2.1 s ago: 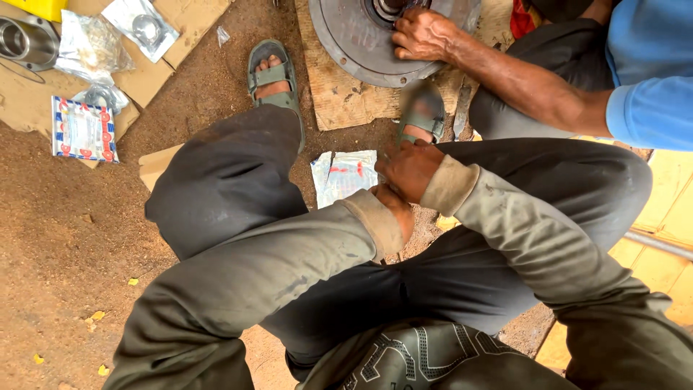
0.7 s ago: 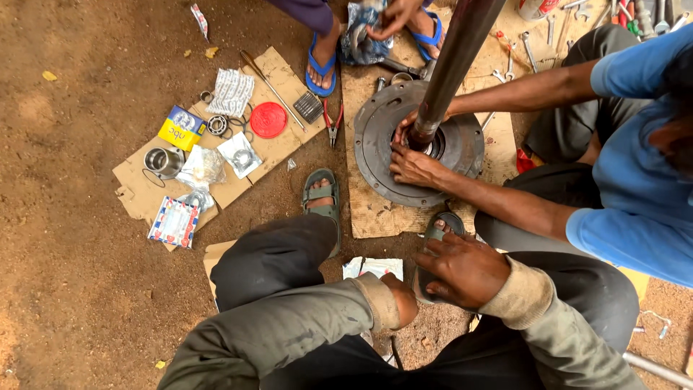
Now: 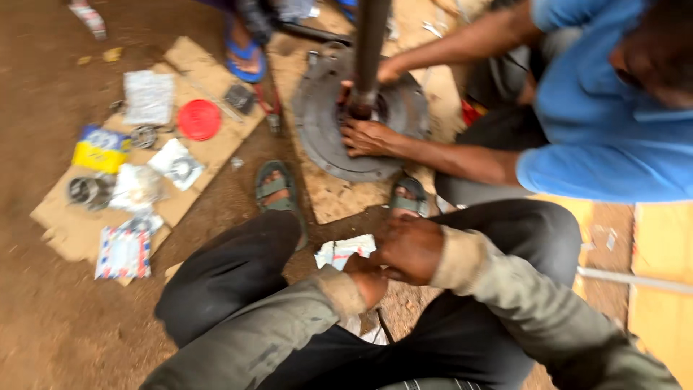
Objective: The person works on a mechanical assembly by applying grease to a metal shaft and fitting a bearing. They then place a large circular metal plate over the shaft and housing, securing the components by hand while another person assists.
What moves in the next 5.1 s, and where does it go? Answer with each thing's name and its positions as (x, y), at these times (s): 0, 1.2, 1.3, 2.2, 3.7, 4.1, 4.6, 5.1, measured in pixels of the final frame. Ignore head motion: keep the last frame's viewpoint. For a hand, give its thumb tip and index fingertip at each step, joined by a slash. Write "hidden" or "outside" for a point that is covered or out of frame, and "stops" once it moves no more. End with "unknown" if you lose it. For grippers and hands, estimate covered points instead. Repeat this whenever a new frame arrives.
left hand: (371, 291)/(374, 285) (370, 300)/(373, 301) (369, 302)/(371, 302) (372, 297)/(372, 298) (370, 276)/(371, 275) stops
right hand: (386, 279)/(373, 264) (390, 269)/(381, 258) (389, 267)/(381, 256) (389, 270)/(379, 253) (387, 261)/(380, 248) (391, 254)/(385, 239) stops

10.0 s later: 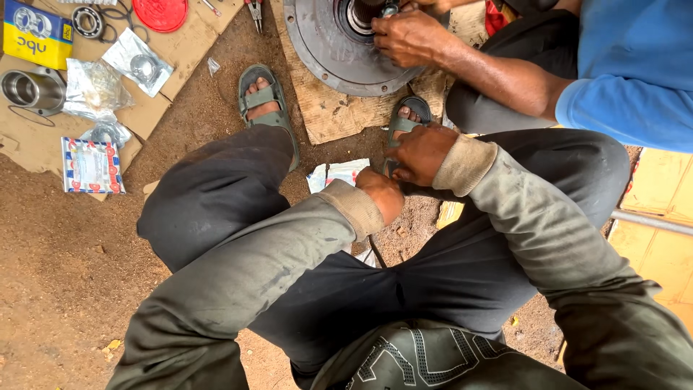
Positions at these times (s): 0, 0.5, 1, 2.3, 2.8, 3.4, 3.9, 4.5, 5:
right hand: (398, 180)/(393, 159) (386, 153)/(391, 139) (379, 149)/(381, 137) (395, 145)/(392, 125) (410, 117)/(406, 103) (515, 13)/outside (536, 6)/outside (536, 20)/(533, 16) (533, 26)/(527, 24)

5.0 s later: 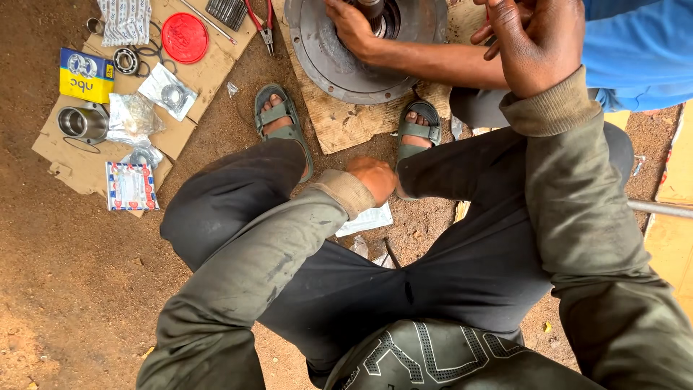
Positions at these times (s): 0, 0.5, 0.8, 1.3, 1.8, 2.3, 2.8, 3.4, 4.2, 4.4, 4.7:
left hand: (376, 191)/(379, 189) (379, 186)/(385, 186) (375, 193)/(377, 194) (375, 196)/(370, 182) (376, 174)/(369, 159) (390, 177)/(382, 162) (413, 171)/(410, 164) (430, 156)/(441, 138) (408, 166)/(415, 152) (380, 183)/(378, 179) (387, 173)/(389, 165)
right hand: outside outside outside outside (450, 78)/(447, 67) (434, 80)/(432, 76) (438, 66)/(449, 49) (427, 80)/(437, 55) (424, 117)/(425, 99) (425, 121)/(423, 102) (423, 125)/(420, 104)

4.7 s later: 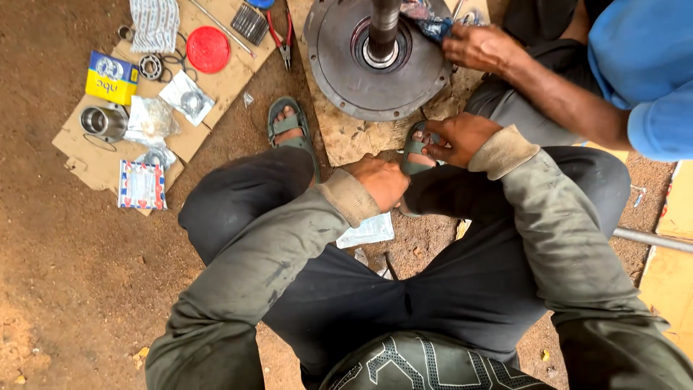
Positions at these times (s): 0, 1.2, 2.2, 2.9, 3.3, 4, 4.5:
right hand: (429, 153)/(427, 134) (445, 114)/(454, 104) (505, 72)/(512, 53) (502, 65)/(517, 42) (498, 64)/(513, 40) (502, 63)/(514, 43) (502, 64)/(511, 47)

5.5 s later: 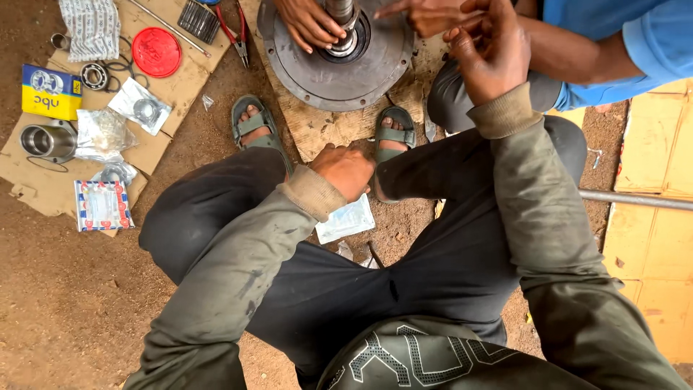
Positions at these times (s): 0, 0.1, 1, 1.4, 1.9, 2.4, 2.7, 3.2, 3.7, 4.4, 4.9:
right hand: (461, 34)/(466, 13) (461, 34)/(464, 12) (458, 32)/(466, 9) (458, 33)/(463, 11) (461, 36)/(470, 11) (464, 38)/(471, 15) (460, 37)/(470, 19) (463, 40)/(470, 24) (459, 41)/(468, 24) (456, 41)/(469, 31) (457, 43)/(469, 34)

